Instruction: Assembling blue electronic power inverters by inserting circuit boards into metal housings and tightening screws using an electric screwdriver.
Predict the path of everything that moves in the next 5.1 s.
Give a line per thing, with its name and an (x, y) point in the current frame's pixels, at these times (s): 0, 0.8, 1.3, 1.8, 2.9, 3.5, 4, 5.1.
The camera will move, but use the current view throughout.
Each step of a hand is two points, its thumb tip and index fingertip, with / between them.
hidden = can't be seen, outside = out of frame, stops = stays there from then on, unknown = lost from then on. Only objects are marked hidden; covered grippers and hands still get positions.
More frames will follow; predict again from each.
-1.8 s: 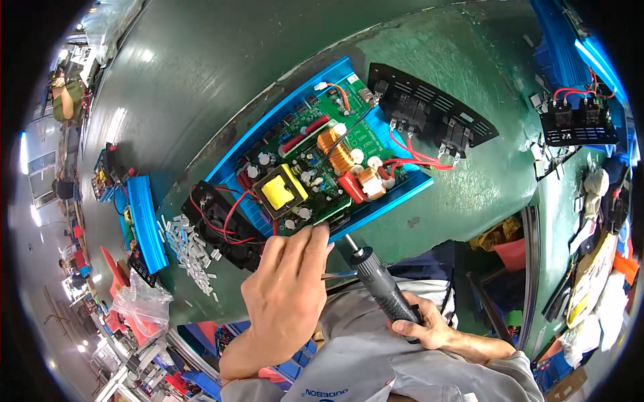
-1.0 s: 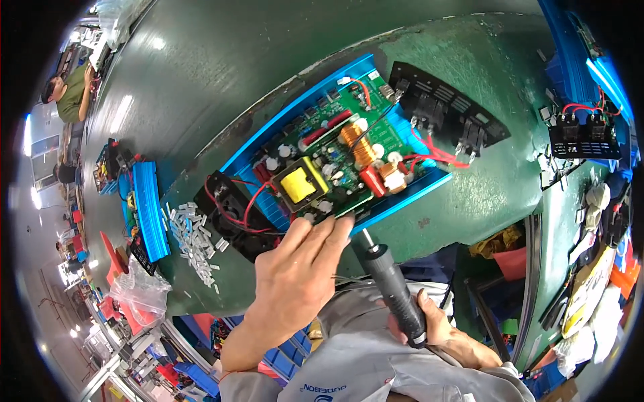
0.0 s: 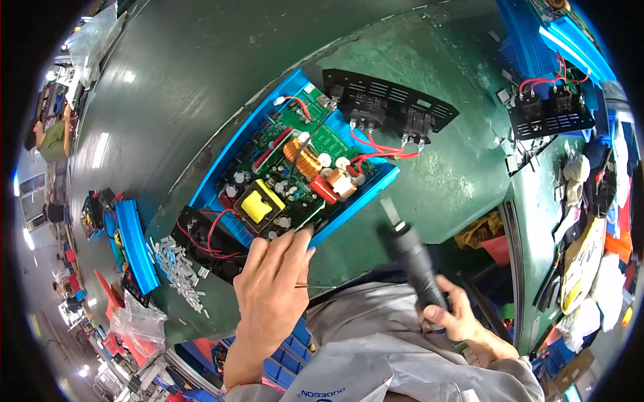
black electric screwdriver: (419, 266) (436, 232) (418, 260) (362, 284) (358, 284) (379, 283) (501, 222) (488, 108)
metal tweezers: (312, 286) (310, 283) (313, 282) (289, 279) (287, 279) (325, 270) (201, 316) (248, 323)
small metal strip: hidden hidden hidden hidden hidden hidden (204, 305) (339, 262)
left hand: (305, 252)/(304, 230) (307, 251)/(306, 230) (307, 248)/(305, 230) (299, 242)/(294, 224) (296, 244)/(291, 227) (312, 246)/(310, 227) (207, 310)/(197, 308) (233, 315)/(272, 304)
right hand: (421, 309)/(413, 288) (442, 287)/(434, 256) (411, 311)/(413, 282) (395, 311)/(379, 287) (395, 301)/(368, 291) (411, 277)/(376, 289) (512, 235)/(499, 212) (350, 265)/(340, 258)

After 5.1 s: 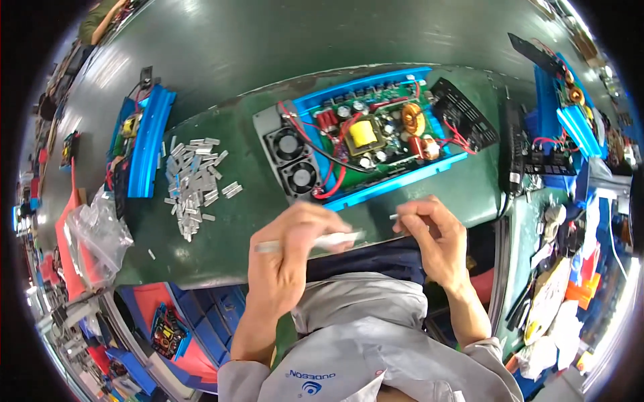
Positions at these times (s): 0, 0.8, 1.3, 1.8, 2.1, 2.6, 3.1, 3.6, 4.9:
black electric screwdriver: (514, 146) (514, 146) (496, 213) (387, 261) (385, 253) (398, 265) (404, 260) (396, 263) (473, 248)
metal tweezers: (307, 242) (315, 208) (320, 195) (318, 182) (319, 178) (335, 199) (319, 198) (367, 229) hidden
small metal strip: (394, 216) (370, 203) (361, 185) (356, 177) (356, 170) (374, 180) hidden hidden hidden
left hand: (308, 221)/(337, 230) (329, 209)/(325, 201) (339, 191)/(335, 182) (333, 179)/(329, 173) (333, 175)/(328, 167) (343, 195)/(344, 185) (330, 195)/(336, 189) (343, 216)/(361, 184) (385, 78)/(344, 80)
right hand: (403, 220)/(397, 213) (501, 190)/(516, 179) (477, 256)/(501, 231) (383, 302)/(389, 275) (382, 296)/(387, 268) (421, 266)/(376, 296) (410, 302)/(388, 295) (423, 286)/(384, 290) (462, 280)/(448, 254)

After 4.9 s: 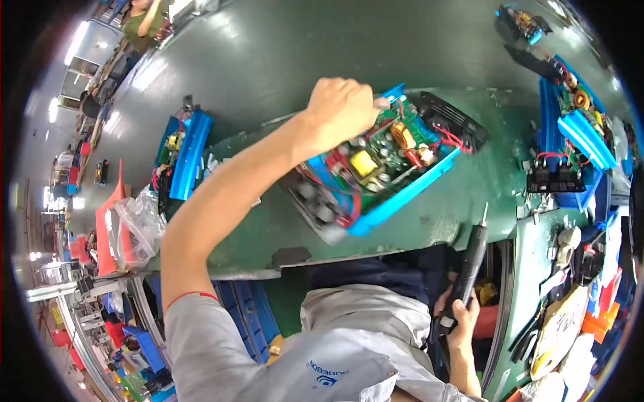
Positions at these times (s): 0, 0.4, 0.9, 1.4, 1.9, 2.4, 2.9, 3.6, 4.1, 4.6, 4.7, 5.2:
blue power inverter: (382, 163) (415, 176) (403, 178) (405, 162) (376, 164) stops
black electric screwdriver: (468, 269) (510, 199) (510, 195) (510, 191) (510, 191) (510, 191) (510, 191) (512, 195) (430, 270) (407, 269) stops
metal tweezers: hidden hidden hidden (191, 250) (182, 241) (331, 243) (363, 215) (343, 187) (372, 188) (371, 188) (371, 186) (358, 191)
small metal strip: hidden hidden hidden hidden hidden (412, 244) (413, 232) (364, 188) (380, 182) (379, 180) (380, 179) (391, 183)
left hand: (382, 107)/(348, 110) (366, 155)/(359, 185) (382, 208)/(405, 231) (192, 244)/(190, 246) (196, 238)/(193, 235) (319, 230)/(356, 222) (374, 220)/(369, 207) (338, 184)/(331, 171) (360, 177)/(353, 165) (363, 178)/(356, 165) (365, 177)/(356, 162) (367, 196)/(365, 189)
right hand: (455, 301)/(450, 276) (510, 243)/(529, 224) (434, 247)/(449, 225) (441, 214)/(450, 198) (375, 241)/(380, 229) (412, 246)/(413, 242) (419, 233)/(416, 225) (504, 210)/(522, 196) (404, 311)/(419, 285) (385, 305)/(402, 274) (390, 303)/(400, 275) (427, 291)/(392, 291)

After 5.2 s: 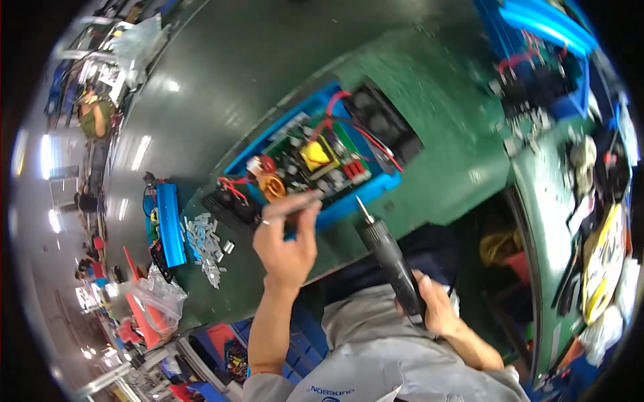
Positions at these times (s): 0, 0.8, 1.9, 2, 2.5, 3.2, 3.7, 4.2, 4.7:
black electric screwdriver: (392, 263) (405, 271) (420, 265) (425, 256) (445, 242) (361, 271) (357, 277) (356, 278) (363, 288)
metal tweezers: (292, 206) (312, 218) (375, 233) (382, 223) (249, 251) (241, 259) stops
small metal strip: (326, 181) (347, 181) hidden hidden hidden hidden hidden hidden hidden
small metal strip: hidden hidden hidden hidden hidden (257, 201) (291, 203) (297, 206) (302, 210)
left hand: (307, 206)/(301, 200) (325, 209)/(311, 200) (341, 226)/(343, 198) (353, 217)/(347, 198) (242, 260)/(228, 247) (245, 216)/(245, 209) (276, 209)/(278, 200) (274, 206)/(276, 201) (291, 220)/(289, 214)
right hand: (426, 277)/(392, 284) (441, 275)/(396, 294) (446, 271)/(410, 280) (456, 259)/(414, 270) (474, 259)/(444, 252) (395, 286)/(383, 275) (385, 290)/(376, 277) (389, 281)/(367, 295) (402, 284)/(361, 311)

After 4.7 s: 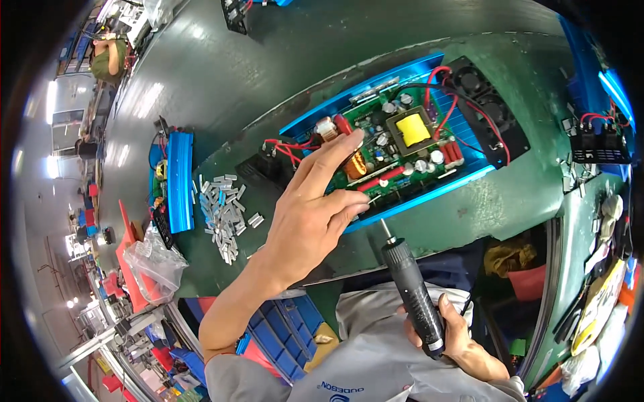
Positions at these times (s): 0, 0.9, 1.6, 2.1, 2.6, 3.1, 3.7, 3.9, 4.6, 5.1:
black electric screwdriver: (413, 291) (413, 293) (435, 274) (449, 273) (418, 265) (412, 269) (423, 284) (426, 285) (458, 273) (455, 266)
small metal strip: hidden hidden hidden hidden (342, 178) (375, 180) (395, 195) hidden hidden hidden
left hand: (357, 208)/(357, 201) (355, 243)/(362, 214) (364, 234)/(363, 201) (228, 245)/(224, 240) (323, 185)/(326, 170) (362, 182)/(368, 174) (372, 205)/(382, 195) (365, 221)/(386, 200) (233, 222)/(226, 210) (226, 241)/(220, 234)
right hand: (447, 291)/(393, 310) (448, 299)/(397, 309) (461, 286)/(423, 285) (470, 291)/(439, 282) (443, 293)/(430, 273) (444, 292)/(425, 273) (457, 284)/(406, 301) (458, 288)/(410, 299) (479, 286)/(445, 278) (478, 281)/(444, 271)

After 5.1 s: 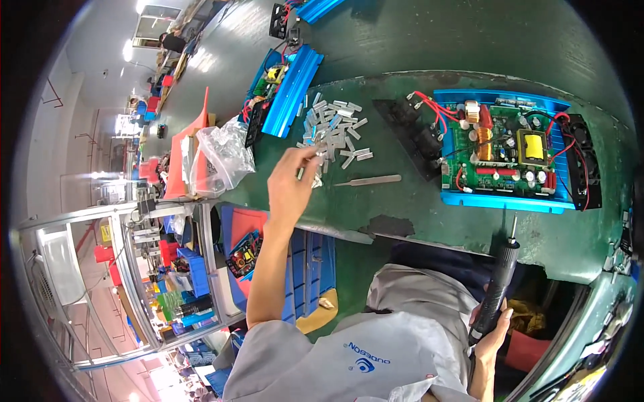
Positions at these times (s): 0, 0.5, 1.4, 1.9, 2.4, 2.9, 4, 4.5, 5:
blue power inverter: (505, 151) (505, 151) (505, 151) (505, 151) (505, 151) (505, 151) (504, 14) outside outside
black electric screwdriver: (497, 286) (491, 288) (477, 265) (484, 267) (488, 288) (489, 291) (545, 256) (591, 193) (591, 193)
blue power inverter: (307, 12) (307, 12) (307, 12) (307, 12) (307, 12) (307, 12) (307, 12) (255, 28) (247, 31)
small metal strip: (321, 152) (316, 173) (487, 155) (500, 166) (511, 178) (521, 190) hidden hidden hidden
left hand: (317, 163)/(316, 154) (309, 183)/(303, 171) (478, 153)/(481, 139) (496, 168)/(504, 164) (502, 191)/(509, 184) (504, 185)/(510, 181) (508, 34)/(505, 22) (236, 33)/(244, 40) (237, 38)/(244, 39)
right hand: (511, 308)/(485, 288) (505, 311)/(479, 294) (491, 301)/(482, 283) (505, 298)/(478, 284) (515, 303)/(464, 297) (514, 306)/(462, 296) (540, 291)/(544, 272) (509, 230)/(528, 204) (512, 250)/(514, 245)

